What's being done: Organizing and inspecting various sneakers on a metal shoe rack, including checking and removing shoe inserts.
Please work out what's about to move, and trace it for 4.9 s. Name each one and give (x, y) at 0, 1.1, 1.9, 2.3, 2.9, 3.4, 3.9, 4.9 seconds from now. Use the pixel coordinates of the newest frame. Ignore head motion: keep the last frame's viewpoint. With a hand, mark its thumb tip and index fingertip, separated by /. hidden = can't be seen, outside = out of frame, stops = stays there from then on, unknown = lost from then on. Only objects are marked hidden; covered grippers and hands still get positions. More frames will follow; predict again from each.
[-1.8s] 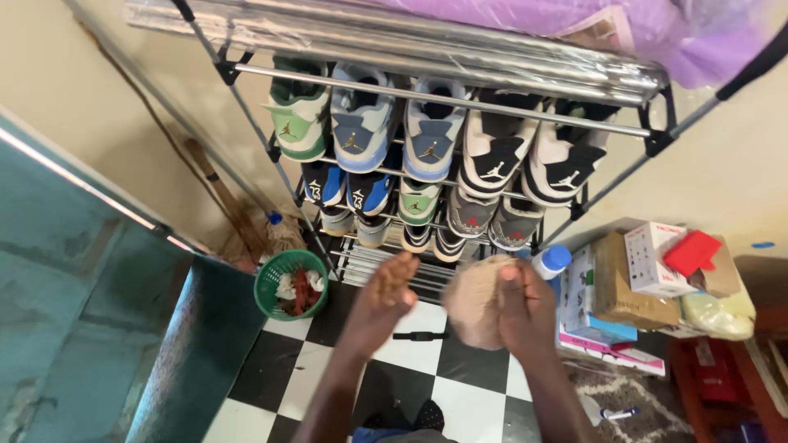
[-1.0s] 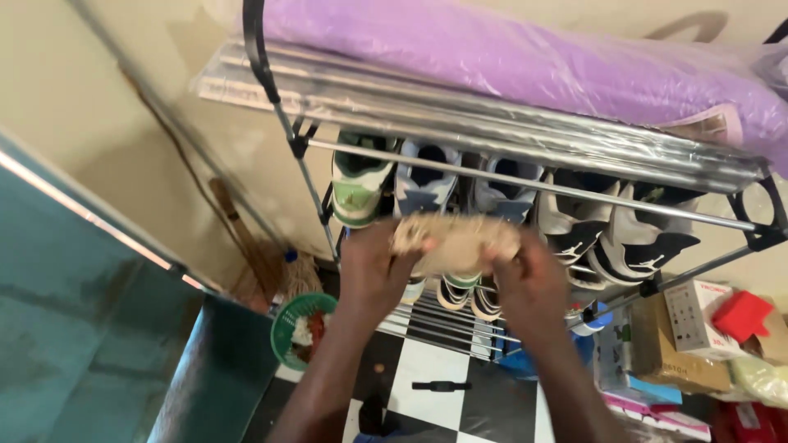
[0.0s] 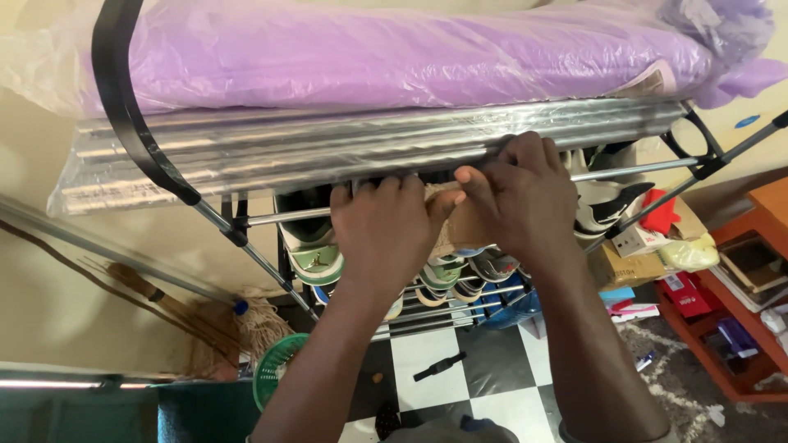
beige cloth: (458, 219) (419, 215) stops
green and white sneaker: (311, 240) (311, 240) (284, 232) (294, 247) (316, 283) (349, 327) (370, 387) (410, 362)
green perforated shoe insert: hidden hidden (260, 224) (273, 245) (301, 291) hidden hidden (529, 441)
left hand: (457, 196)/(411, 204) (268, 285)/(241, 258) (224, 314)/(223, 238) (239, 328)/(239, 251) (267, 334)/(263, 263) (291, 336)/(335, 320) (301, 382)/(376, 354) outside/(381, 360)
right hand: (456, 175)/(481, 177) (335, 292)/(334, 249) (264, 291)/(276, 260) (271, 313)/(285, 280) (291, 373)/(308, 336) (336, 430)/(346, 393) outside outside

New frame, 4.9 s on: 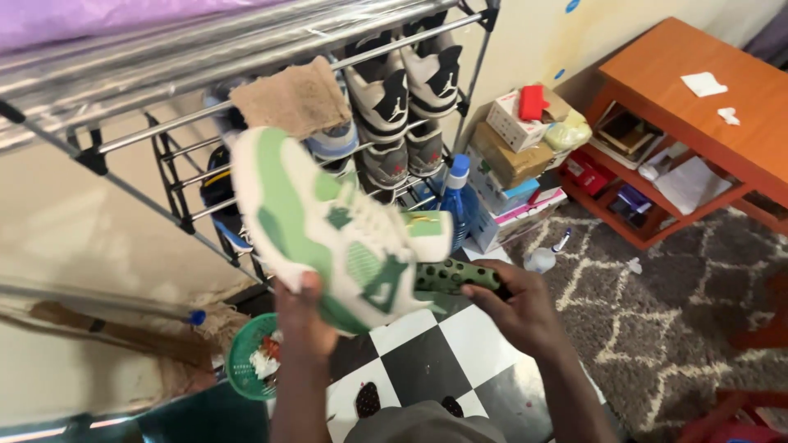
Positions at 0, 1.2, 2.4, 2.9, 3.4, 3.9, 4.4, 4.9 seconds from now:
green and white sneaker: (332, 234) (306, 261) (426, 348) (505, 374) (492, 332) (553, 302) (613, 329) (587, 337)
green perforated shoe insert: (456, 277) (524, 185) (376, 274) (391, 292) (458, 261) (514, 236) (559, 267) (550, 305)
left hand: (315, 282)/(307, 239) (233, 313)/(276, 261) (360, 309)/(374, 300) (391, 303)/(392, 299) (477, 329)/(495, 328) (538, 247)/(537, 250) (576, 249)/(569, 248) (564, 287)/(553, 296)
right hand: (465, 293)/(465, 279) (476, 283)/(452, 260) (407, 321)/(420, 295) (569, 380)/(585, 373) (604, 384)/(613, 369) (619, 325)/(612, 320) (658, 308)/(648, 310) (618, 319)/(614, 325)

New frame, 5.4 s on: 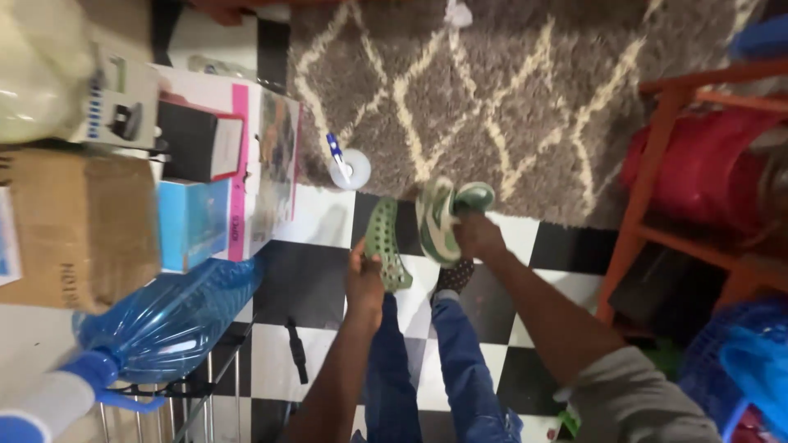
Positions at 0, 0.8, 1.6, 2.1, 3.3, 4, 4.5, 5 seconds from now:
green and white sneaker: (447, 219) (371, 154) stops
green perforated shoe insert: (387, 244) (387, 204) (404, 146) stops
left hand: (378, 255)/(372, 239) (385, 212)/(377, 210) (372, 216)/(365, 211) (303, 363)/(311, 323) outside outside outside unknown
right hand: (454, 227)/(459, 216) (418, 223)/(411, 230) (420, 180)/(420, 190) (416, 329)/(406, 326) outside outside outside unknown

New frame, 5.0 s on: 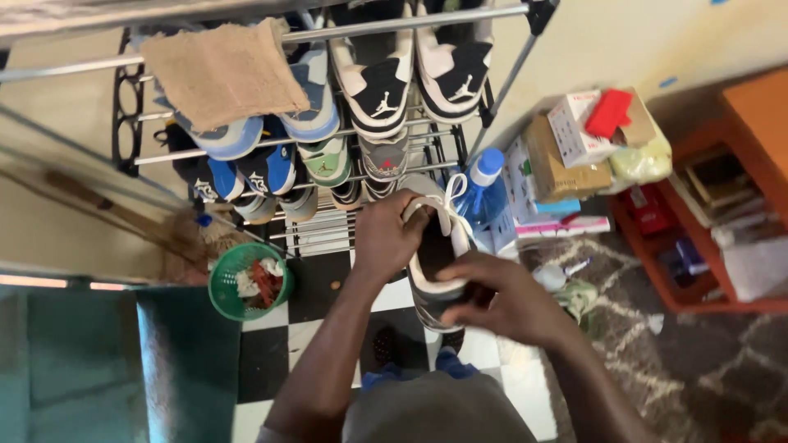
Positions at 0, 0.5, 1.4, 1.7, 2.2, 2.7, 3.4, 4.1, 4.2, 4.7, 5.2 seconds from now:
grey sneaker with red logo: (437, 256) (487, 252) (525, 217) (481, 258) (514, 320) (557, 348) (548, 353) stops
left hand: (432, 209)/(428, 200) (470, 209)/(456, 172) (451, 252)/(444, 238) (490, 263)/(473, 276) (569, 332)/(547, 329) (613, 345)/(605, 343) (584, 350)/(581, 345) (592, 318)/(584, 316) (592, 314)/(582, 312) (486, 284)/(480, 269) (412, 340)/(407, 324)
right hand: (446, 321)/(441, 280) (544, 261)/(469, 254) (514, 310)/(553, 252) (525, 287)/(512, 277) (524, 354)/(564, 320) (592, 352)/(599, 344) (612, 357)/(604, 360) (595, 333)/(591, 331) (607, 322)/(600, 320) (580, 297)/(571, 292) (513, 324)/(504, 321)

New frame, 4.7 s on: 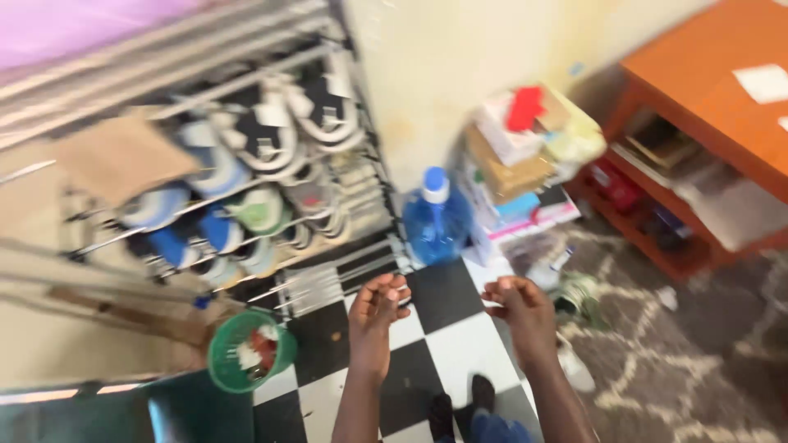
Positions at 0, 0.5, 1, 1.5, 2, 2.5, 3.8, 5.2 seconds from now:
pale blue sneaker with black tongue: (256, 256) (256, 256) (256, 256) (256, 256) (256, 256) (240, 275) (183, 340) (270, 337)
left hand: (388, 292)/(387, 279) (302, 369)/(305, 353) (249, 413)/(259, 398) (158, 405)/(177, 390) (148, 384)/(165, 370) (118, 383)/(136, 375) (105, 371)/(157, 335) (201, 334)/(188, 330)
right hand: (501, 286)/(494, 283) (429, 330)/(425, 329) (344, 365)/(345, 366) (236, 408)/(253, 394) (232, 360)/(253, 328) (210, 298)/(201, 263) outside/(153, 434) (247, 362)/(261, 344)

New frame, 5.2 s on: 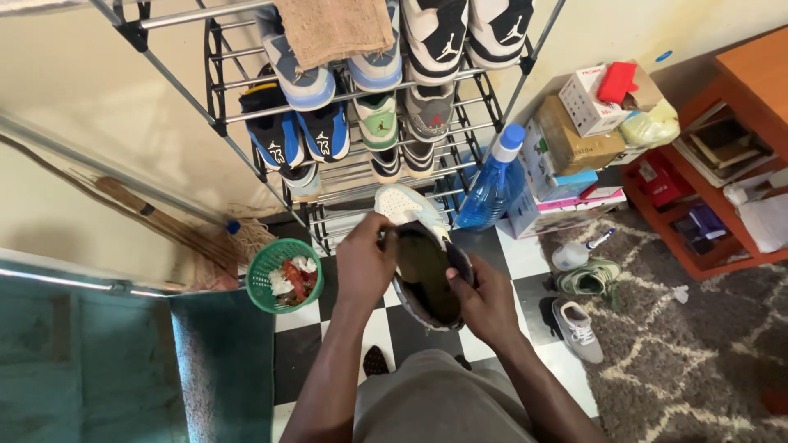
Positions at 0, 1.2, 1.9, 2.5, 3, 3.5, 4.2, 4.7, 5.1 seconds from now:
pale blue sneaker with black tongue: (422, 256) (420, 264) (423, 271) (523, 269) (611, 261) (689, 275) (685, 320) (658, 326) (681, 325)
left hand: (402, 237)/(390, 230) (366, 233)/(356, 227) (396, 249)/(381, 234) (494, 251)/(479, 241) (597, 267)/(566, 235) (632, 277)/(630, 251) (647, 291)/(633, 291) (626, 307)/(618, 306) (644, 301)/(636, 300)
right hand: (449, 271)/(453, 259) (447, 270)/(452, 257) (448, 277)/(449, 267) (541, 279)/(538, 274) (621, 282)/(620, 277) (662, 309)/(676, 319) (651, 343)/(643, 350) (633, 333)/(628, 337) (610, 329)/(607, 327)

